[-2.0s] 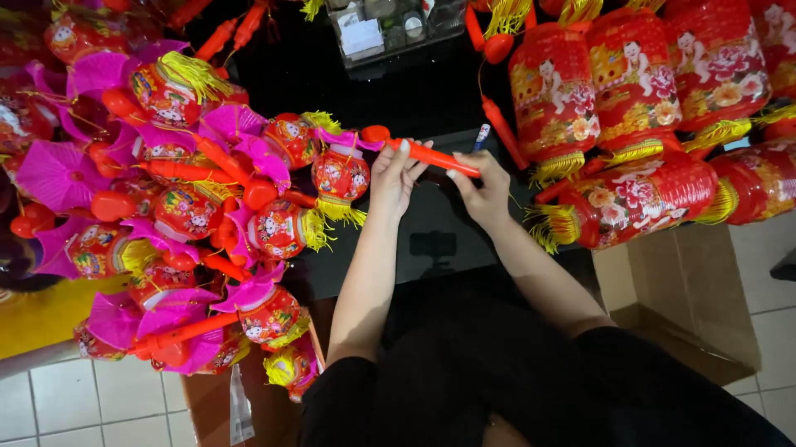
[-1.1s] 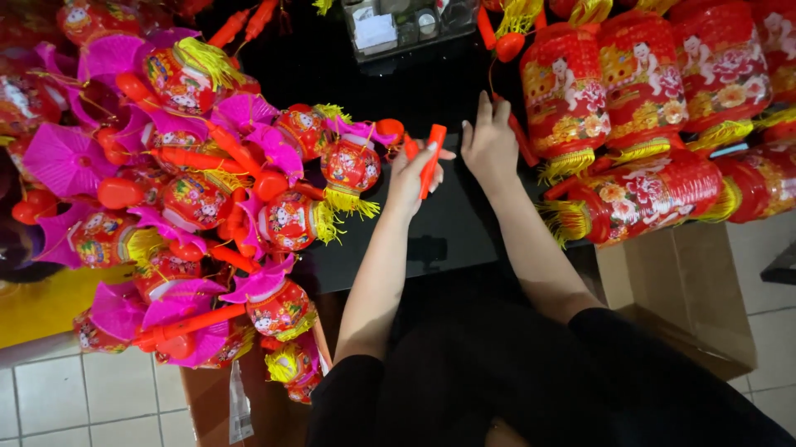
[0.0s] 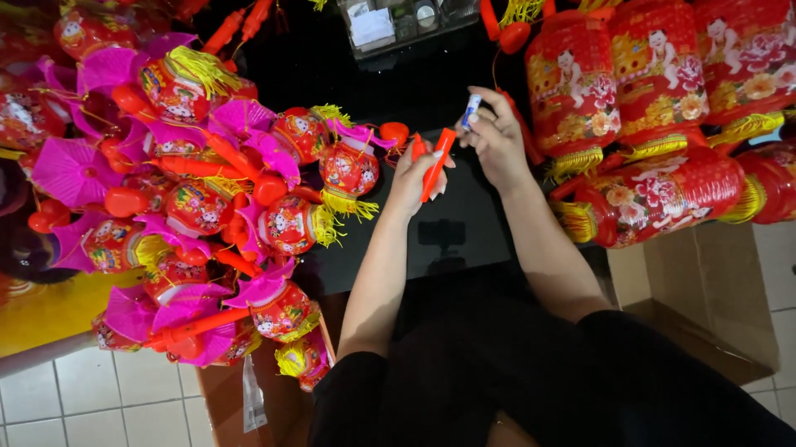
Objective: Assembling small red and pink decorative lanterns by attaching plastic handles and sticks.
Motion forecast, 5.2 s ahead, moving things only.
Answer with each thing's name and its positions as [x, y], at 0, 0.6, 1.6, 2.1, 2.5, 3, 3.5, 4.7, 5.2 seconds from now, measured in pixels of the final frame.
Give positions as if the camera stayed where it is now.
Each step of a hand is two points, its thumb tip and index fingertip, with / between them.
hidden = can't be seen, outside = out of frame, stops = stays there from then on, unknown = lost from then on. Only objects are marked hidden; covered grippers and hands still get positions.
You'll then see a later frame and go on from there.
red plastic handle tube: [438, 164] [435, 164] [443, 156] [448, 158] [451, 159] [446, 160] [458, 168] [450, 164] [452, 177]
blue and white battery: [470, 112] [450, 139] hidden hidden hidden hidden hidden hidden hidden
left hand: [440, 152]/[436, 152] [437, 150]/[437, 149] [413, 136]/[416, 127] [424, 136]/[424, 123] [429, 141]/[422, 123] [437, 144]/[426, 122] [437, 151]/[429, 125] stops
right hand: [470, 118]/[471, 88] [448, 135]/[442, 124] [434, 161]/[432, 136] [442, 157]/[445, 149] [440, 163]/[442, 146] [448, 159]/[448, 145] [453, 159]/[447, 144] [440, 170]/[440, 161] [442, 163]/[435, 165]

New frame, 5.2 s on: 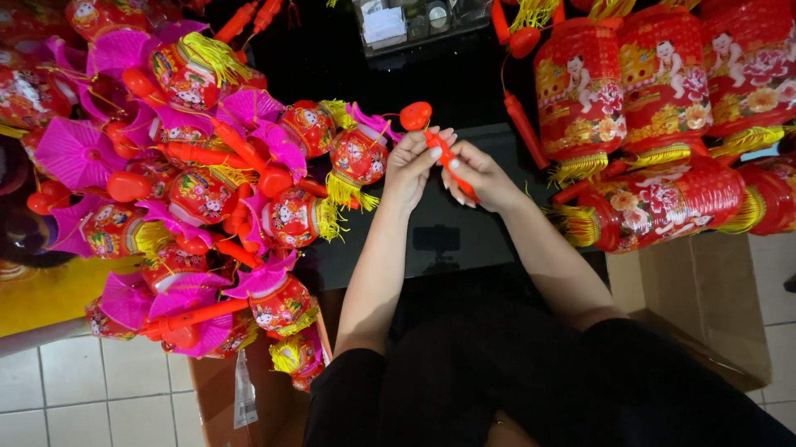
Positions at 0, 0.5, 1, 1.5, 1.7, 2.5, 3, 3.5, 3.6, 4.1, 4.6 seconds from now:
small red lantern with pink canopy and yellow tassel: [358, 154] [368, 147] [410, 136] [410, 144] [426, 152] [432, 160] [431, 159] [437, 166] [444, 177] [455, 220] [468, 251]
red plastic handle tube: [459, 175] [464, 168] [474, 156] [476, 155] [475, 157] [475, 160] [480, 163] [472, 158] [475, 156] [495, 196] [513, 221]
left hand: [440, 150]/[437, 127] [448, 152]/[452, 127] [422, 155]/[382, 98] [399, 136]/[382, 122] [393, 146]/[415, 139] [408, 165]/[419, 153] [399, 161]/[415, 151] [428, 182]/[422, 152] [449, 216]/[430, 163] [456, 243]/[445, 191] [446, 273]/[465, 283]
right hand: [450, 160]/[442, 162] [470, 145]/[451, 181] [476, 141]/[459, 144] [473, 141]/[470, 143] [473, 139]/[472, 144] [471, 136]/[469, 138] [474, 139]/[469, 142] [465, 151]/[465, 141] [468, 169]/[473, 147] [496, 212]/[489, 199] [512, 264]/[508, 274]

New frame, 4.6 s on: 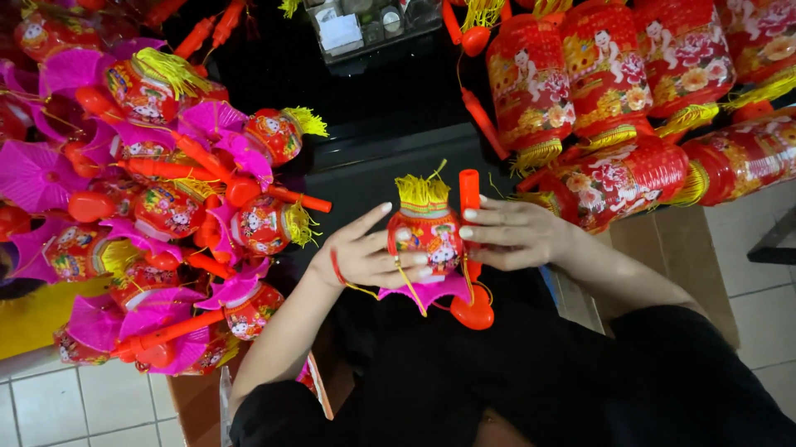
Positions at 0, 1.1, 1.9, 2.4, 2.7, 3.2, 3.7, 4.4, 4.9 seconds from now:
small red lantern with pink canopy and yellow tassel: [425, 241] [398, 187] [373, 178] [369, 177] [364, 177] [330, 141] stops
red plastic handle tube: [470, 211] [462, 193] [449, 175] [432, 173] [435, 174] [444, 170] [433, 176] [439, 181] [442, 173]
left hand: [412, 267]/[430, 274] [358, 186]/[410, 187] [381, 191]/[340, 168] [393, 188]/[374, 182] [395, 186]/[387, 180] [427, 148]/[428, 142] [408, 160]/[412, 145] [406, 161]/[414, 151] [407, 156]/[413, 151]
right hand: [472, 252]/[470, 262] [464, 164]/[444, 177] [446, 153]/[428, 151] [423, 179]/[426, 154] [426, 179]/[429, 158] [438, 174]/[438, 155] [436, 185]/[438, 199] [439, 188]/[454, 197] [447, 182]/[459, 181]

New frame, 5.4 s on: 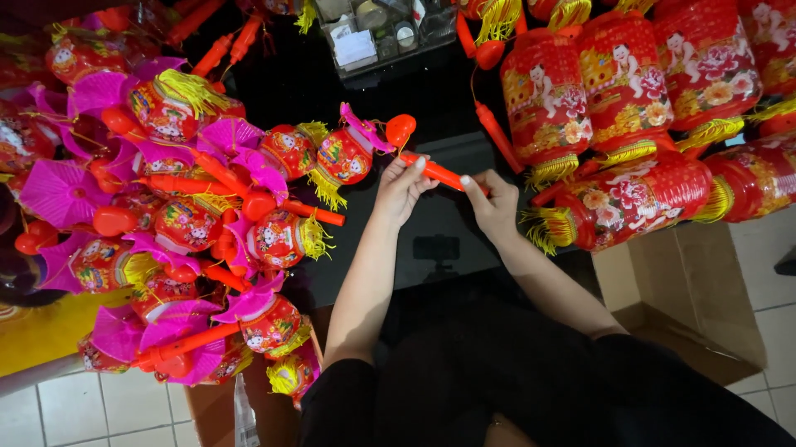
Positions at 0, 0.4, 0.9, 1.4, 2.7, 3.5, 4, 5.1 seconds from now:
red plastic handle tube: [450, 179] [461, 176] [454, 177] [450, 179] [444, 184] [420, 197] [446, 189] [472, 165]
blue and white battery: hidden hidden hidden hidden hidden hidden [391, 187] [405, 150]
left hand: [421, 161]/[425, 158] [426, 164]/[430, 155] [417, 156]/[424, 151] [417, 157]/[422, 155] [402, 146]/[420, 162] [399, 148]/[418, 155] [402, 145]/[420, 154] [408, 156]/[423, 152]
right hand: [465, 180]/[466, 185] [477, 173]/[468, 173] [458, 188]/[468, 175] [452, 192]/[459, 179] [448, 199]/[451, 193] [414, 198]/[413, 190] [421, 200]/[435, 171] [463, 139]/[465, 154]

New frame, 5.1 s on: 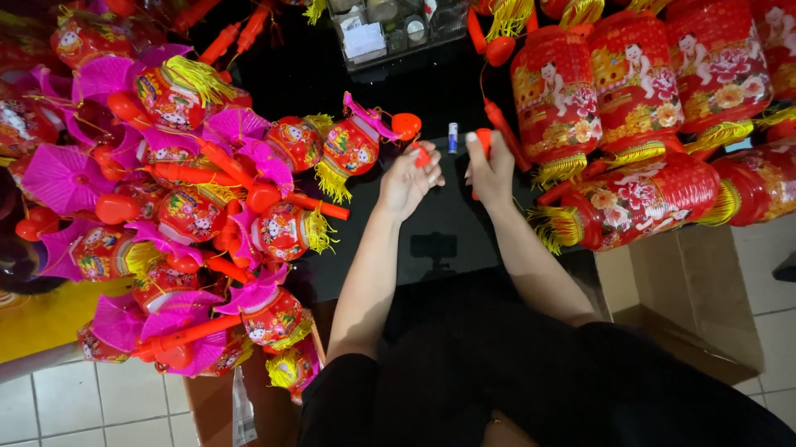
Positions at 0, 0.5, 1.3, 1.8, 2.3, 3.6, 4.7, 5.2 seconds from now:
red plastic handle tube: [480, 161] [456, 177] [448, 181] [448, 180] [446, 175] [450, 177] stops
left hand: [416, 151]/[431, 147] [419, 149]/[420, 138] [412, 148]/[415, 139] [415, 147]/[416, 134] [418, 150]/[418, 133] [424, 158]/[420, 134] [427, 163]/[425, 138] [433, 172]/[431, 144]
right hand: [471, 135]/[473, 150] [450, 189]/[462, 180] [449, 187]/[453, 181] [440, 184]/[449, 175] [449, 180]/[447, 180] [448, 180]/[449, 177] [457, 175]/[449, 179] [462, 175]/[455, 182]

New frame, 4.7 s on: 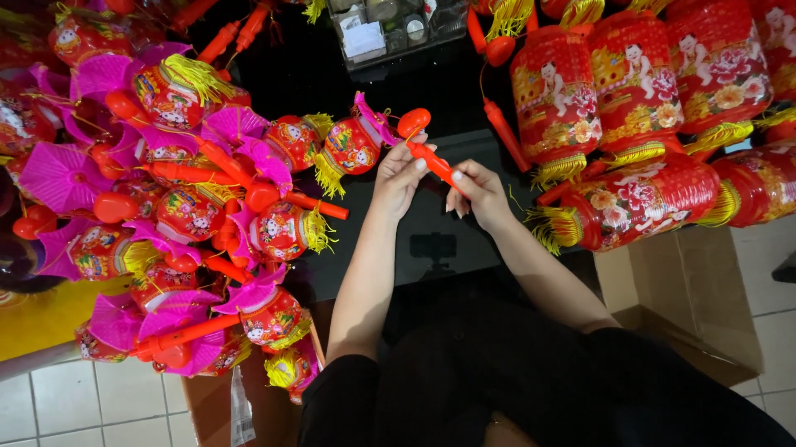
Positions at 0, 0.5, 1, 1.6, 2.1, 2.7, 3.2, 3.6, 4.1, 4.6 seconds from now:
small red lantern with pink canopy and yellow tassel: [353, 144] [357, 143] [359, 143] [361, 142] [415, 166] [438, 230] [426, 215] [432, 228] [434, 232] [377, 305]
red plastic handle tube: [448, 174] [452, 175] [452, 175] [450, 184] [472, 170] [494, 179] [481, 202] [489, 206] [476, 223] [393, 263]
left hand: [425, 162]/[423, 137] [431, 171]/[429, 143] [432, 175]/[427, 145] [431, 176]/[427, 147] [404, 208]/[403, 195] [417, 215]/[442, 211] [396, 204]/[430, 201] [434, 272]/[420, 214] [434, 267]/[428, 230] [396, 335]/[367, 282]
right hand: [455, 174]/[447, 178] [460, 174]/[453, 181] [445, 187]/[453, 178] [455, 177]/[457, 201] [487, 181]/[474, 178] [510, 169]/[478, 184] [489, 185]/[464, 196] [470, 230]/[468, 215] [475, 241]/[468, 226] [399, 277]/[391, 275]

